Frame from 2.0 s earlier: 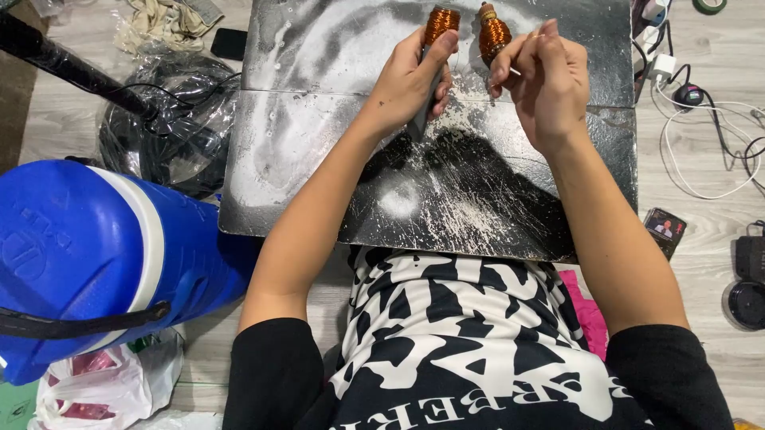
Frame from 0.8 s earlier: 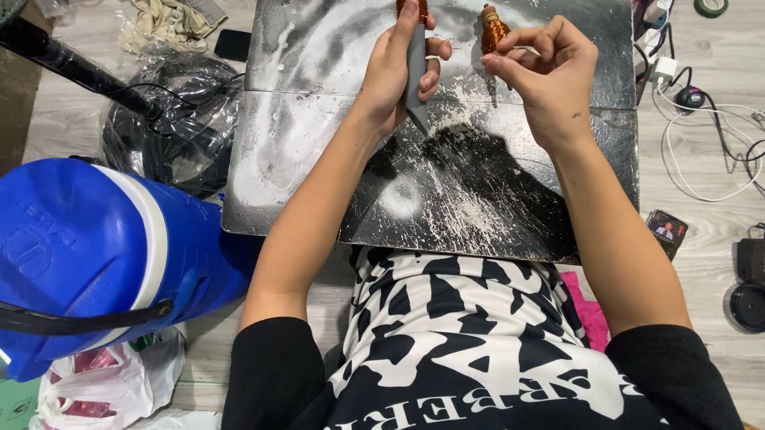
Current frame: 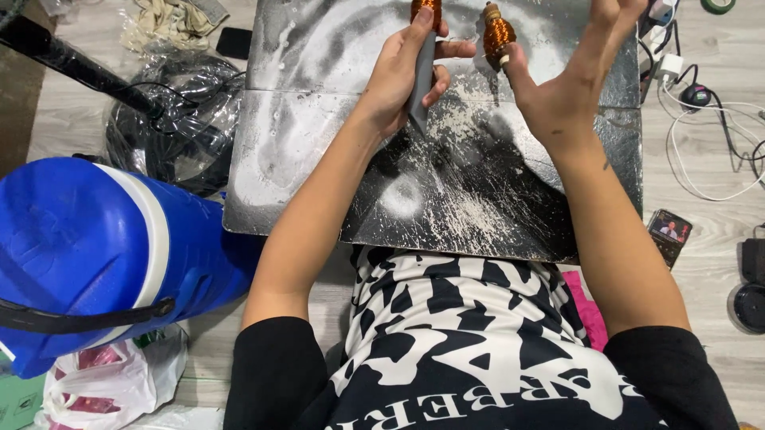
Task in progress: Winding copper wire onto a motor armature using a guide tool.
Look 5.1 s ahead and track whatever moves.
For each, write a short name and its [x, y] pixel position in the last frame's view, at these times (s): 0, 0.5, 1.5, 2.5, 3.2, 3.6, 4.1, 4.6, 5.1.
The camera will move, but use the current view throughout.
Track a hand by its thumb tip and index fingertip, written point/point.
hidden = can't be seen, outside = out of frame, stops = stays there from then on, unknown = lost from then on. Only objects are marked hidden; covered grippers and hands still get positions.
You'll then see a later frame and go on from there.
grey pipe wound with copper wire: [423, 57] [437, 74] [426, 69] [427, 70] [404, 51] [408, 51] [411, 53] [411, 53] [448, 82]
left hand: [420, 14]/[444, 37] [454, 32]/[465, 59] [442, 25]/[451, 49] [448, 28]/[454, 54] [413, 8]/[428, 33] [422, 13]/[432, 32] [423, 18]/[437, 36] [424, 20]/[438, 36] [476, 64]/[475, 82]
right hand: [515, 43]/outside [489, 77]/[482, 66] [497, 69]/[496, 57] [524, 38]/[523, 40] [621, 3]/[601, 21] [579, 24]/[582, 15] [527, 62]/[527, 35] [563, 35]/[542, 35] [484, 103]/[484, 80]

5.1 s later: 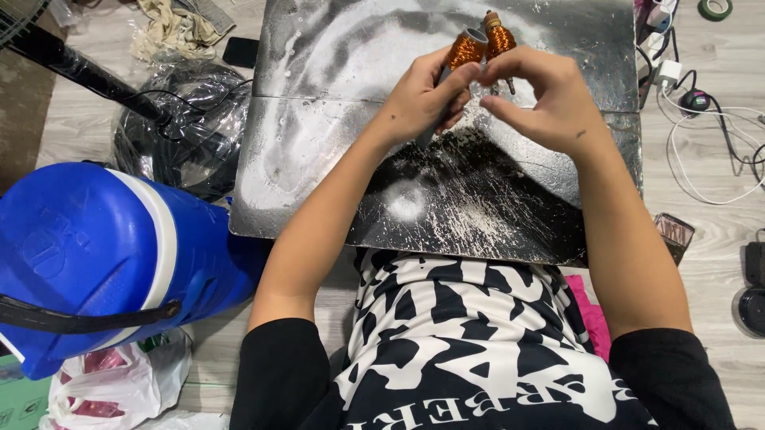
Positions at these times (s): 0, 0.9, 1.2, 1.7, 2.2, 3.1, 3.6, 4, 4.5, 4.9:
grey pipe wound with copper wire: [448, 84] [441, 78] [443, 77] [443, 73] [440, 70] [441, 73] [438, 72] [438, 68] stops
left hand: [476, 66]/[475, 84] [469, 53]/[472, 72] [471, 58]/[473, 71] [471, 59]/[478, 53] [467, 54]/[476, 45] [471, 56]/[478, 52] [470, 51]/[471, 54] [468, 48]/[470, 51] [467, 45]/[471, 52] [471, 50]/[476, 38]
right hand: [484, 104]/[484, 81] [485, 94]/[486, 85] [488, 91]/[484, 82] [477, 102]/[490, 79] [475, 100]/[488, 74] [489, 83]/[487, 80] [462, 94]/[470, 90] [467, 92]/[479, 74] [472, 80]/[480, 74] [500, 57]/[492, 75]

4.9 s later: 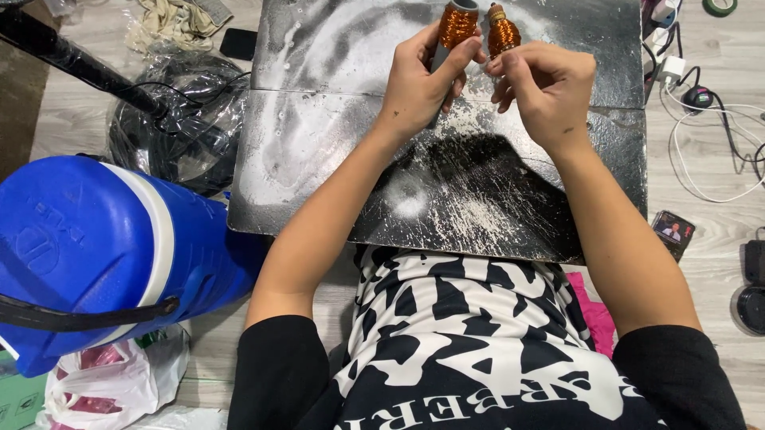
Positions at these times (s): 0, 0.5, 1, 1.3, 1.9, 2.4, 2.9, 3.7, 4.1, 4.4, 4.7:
grey pipe wound with copper wire: [443, 62] [436, 67] [443, 61] [458, 75] [435, 57] [436, 56] [438, 60] [428, 55] [413, 50] [385, 43] [395, 57]
left hand: [475, 46]/[480, 34] [469, 38]/[474, 47] [479, 51]/[475, 29] [495, 78]/[489, 38] [474, 52]/[468, 26] [472, 53]/[470, 20] [474, 53]/[474, 37] [461, 44]/[463, 37] [448, 31]/[453, 39] [421, 9]/[418, 34] [434, 32]/[419, 54]
right hand: [503, 54]/[495, 72] [498, 61]/[500, 69] [505, 54]/[497, 69] [513, 49]/[525, 70] [492, 73]/[482, 60] [485, 70]/[489, 53] [502, 60]/[495, 55] [482, 97]/[479, 87] [496, 99]/[500, 114] [531, 120]/[529, 131] [581, 148]/[597, 174]

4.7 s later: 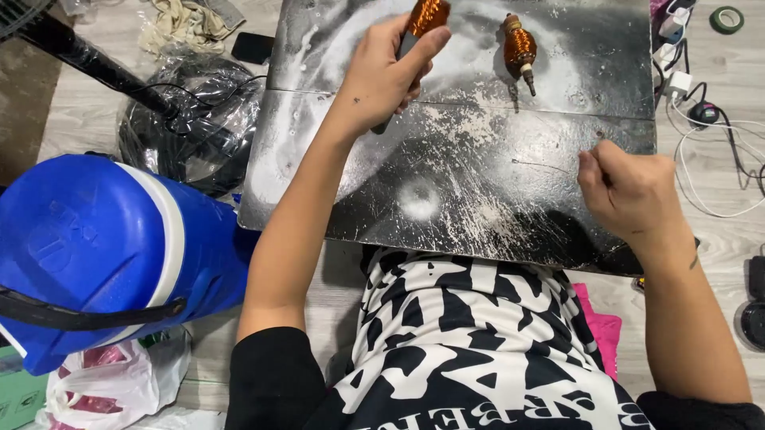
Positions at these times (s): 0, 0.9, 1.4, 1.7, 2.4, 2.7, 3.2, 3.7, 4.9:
grey pipe wound with copper wire: [406, 60] [487, 135] [488, 147] [483, 142] [463, 210] [459, 160] [452, 238] [458, 195] [290, 166]
black and white paint-stained table: [455, 112] [455, 112] [455, 112] [455, 112] [455, 112] [455, 112] [455, 112] [455, 112] [465, 141]
left hand: [446, 35]/[430, 57] [530, 134]/[520, 127] [530, 155]/[519, 155] [525, 152]/[515, 159] [500, 233]/[475, 229] [508, 175]/[484, 165] [487, 269]/[459, 264] [497, 207]/[482, 204] [312, 148]/[288, 140]
right hand: [589, 154]/[606, 180] [549, 185]/[557, 138] [544, 180]/[583, 156] [545, 187]/[583, 159] [515, 192]/[516, 174] [520, 180]/[530, 182] [503, 214]/[510, 208] [504, 199]/[512, 207] [523, 320]/[525, 317]

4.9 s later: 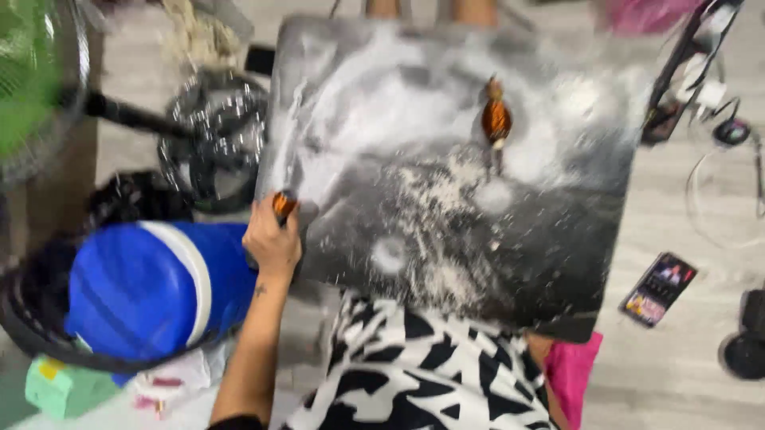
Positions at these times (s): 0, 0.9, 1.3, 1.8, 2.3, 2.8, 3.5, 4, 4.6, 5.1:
grey pipe wound with copper wire: [279, 221] [265, 198] [263, 215] [257, 232] [369, 211] [406, 188] [418, 146] [428, 176] [469, 102] [455, 106]
black and white paint-stained table: [448, 171] [437, 138] [430, 147] [435, 154] stops
left hand: [299, 200]/[275, 195] [278, 186]/[250, 188] [277, 203]/[250, 210] [276, 218]/[242, 211] [412, 213]/[393, 194] [442, 184]/[439, 165] [454, 150]/[453, 130] [457, 187]/[464, 132] [442, 130]/[445, 129] [454, 145]/[446, 134]
right hand: [516, 326]/[519, 322] [644, 216]/[626, 178] [610, 220]/[615, 180] [614, 219]/[628, 183] [454, 227]/[457, 211] [463, 188]/[457, 189] [472, 158]/[474, 147] [453, 184]/[440, 151] [486, 128]/[498, 93] [470, 134]/[483, 101]

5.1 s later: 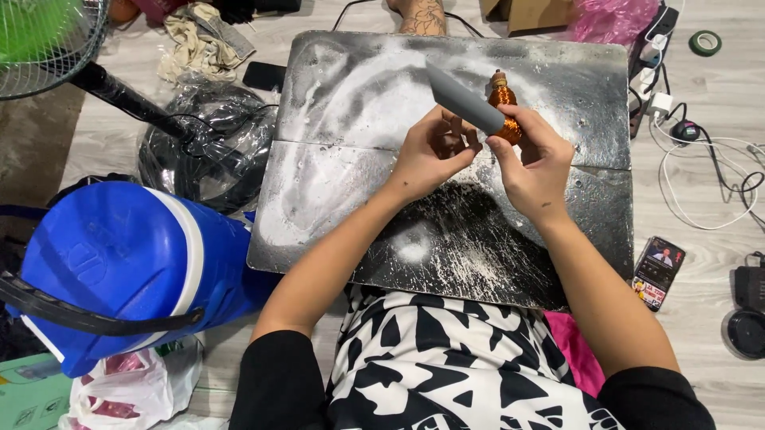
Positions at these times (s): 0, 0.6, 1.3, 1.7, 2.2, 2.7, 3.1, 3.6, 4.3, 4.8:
grey pipe wound with copper wire: [475, 107] [472, 112] [512, 90] [531, 80] [611, 45] [623, 40] [628, 37] [669, 30] [502, 92] [479, 112]
left hand: [470, 147]/[463, 135] [472, 154]/[464, 123] [480, 159]/[460, 133] [438, 160]/[425, 128] [420, 149]/[408, 112] [420, 139]/[406, 107] [423, 154]/[415, 122] [407, 127]/[387, 102] [486, 153]/[474, 148] [476, 155]/[463, 134]
right hand: [487, 135]/[501, 105] [492, 128]/[504, 102] [523, 120]/[541, 91] [539, 117]/[559, 79] [603, 80]/[624, 50] [615, 79]/[640, 50] [622, 77]/[641, 46] [649, 58]/[670, 37] [507, 130]/[520, 97] [492, 137]/[510, 107]

